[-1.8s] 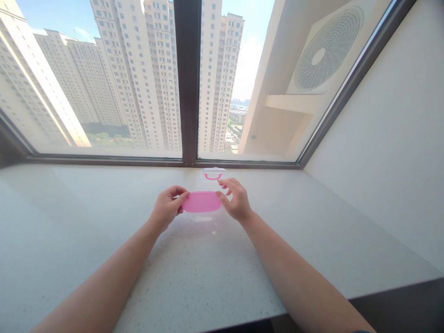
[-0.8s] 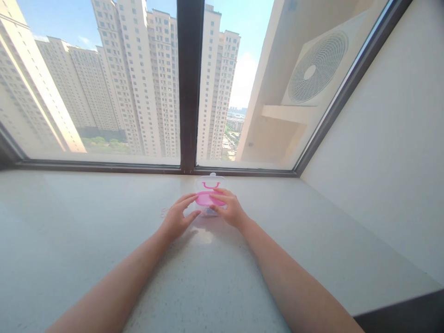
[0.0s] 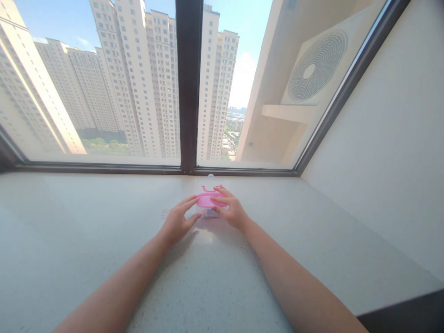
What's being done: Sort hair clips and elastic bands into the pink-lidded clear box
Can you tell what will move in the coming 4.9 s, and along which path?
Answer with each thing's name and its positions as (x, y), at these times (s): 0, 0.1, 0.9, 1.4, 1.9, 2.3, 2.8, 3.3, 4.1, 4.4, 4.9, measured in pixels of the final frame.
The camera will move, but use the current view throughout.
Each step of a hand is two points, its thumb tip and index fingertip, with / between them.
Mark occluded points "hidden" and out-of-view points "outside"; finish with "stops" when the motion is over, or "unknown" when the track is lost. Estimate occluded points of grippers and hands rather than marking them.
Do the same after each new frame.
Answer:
small clear bag of hair accessories: hidden hidden hidden hidden (172, 215) (181, 213) (191, 218) (195, 226) stops
left hand: (201, 214)/(201, 198) (200, 214)/(201, 198) (199, 215)/(204, 204) (195, 214)/(199, 202) (168, 202)/(169, 201) (182, 209)/(183, 210) (192, 212)/(191, 215) (197, 222)/(196, 227) (194, 220)/(191, 225) (196, 226)/(193, 225) (196, 224)/(193, 223)
right hand: (212, 208)/(210, 198) (212, 207)/(209, 199) (211, 207)/(206, 196) (211, 214)/(203, 195) (211, 214)/(206, 196) (208, 210)/(203, 202) (193, 231)/(196, 230) (196, 229)/(198, 234) (196, 232)/(198, 237) (197, 227)/(197, 232) (198, 225)/(198, 230)

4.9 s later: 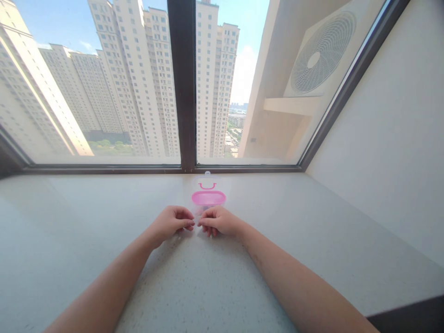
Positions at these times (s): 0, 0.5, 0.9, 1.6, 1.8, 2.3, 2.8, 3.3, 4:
left hand: (196, 222)/(194, 221) (198, 223)/(192, 223) (197, 224)/(196, 224) (198, 227)/(197, 231) (198, 228)/(196, 234) (198, 222)/(195, 229) (197, 220)/(196, 227) (195, 213)/(193, 221) (193, 209)/(193, 215)

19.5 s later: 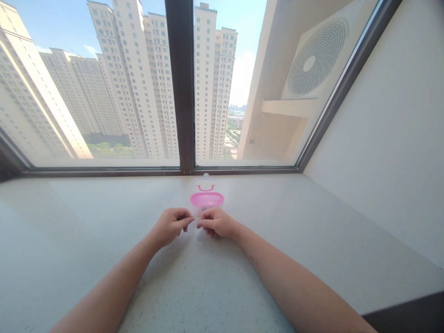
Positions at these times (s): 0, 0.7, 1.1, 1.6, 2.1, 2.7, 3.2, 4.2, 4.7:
left hand: (195, 218)/(193, 227) (195, 217)/(192, 227) (193, 216)/(188, 225) (192, 219)/(185, 228) (191, 220)/(182, 228) (193, 218)/(190, 226) stops

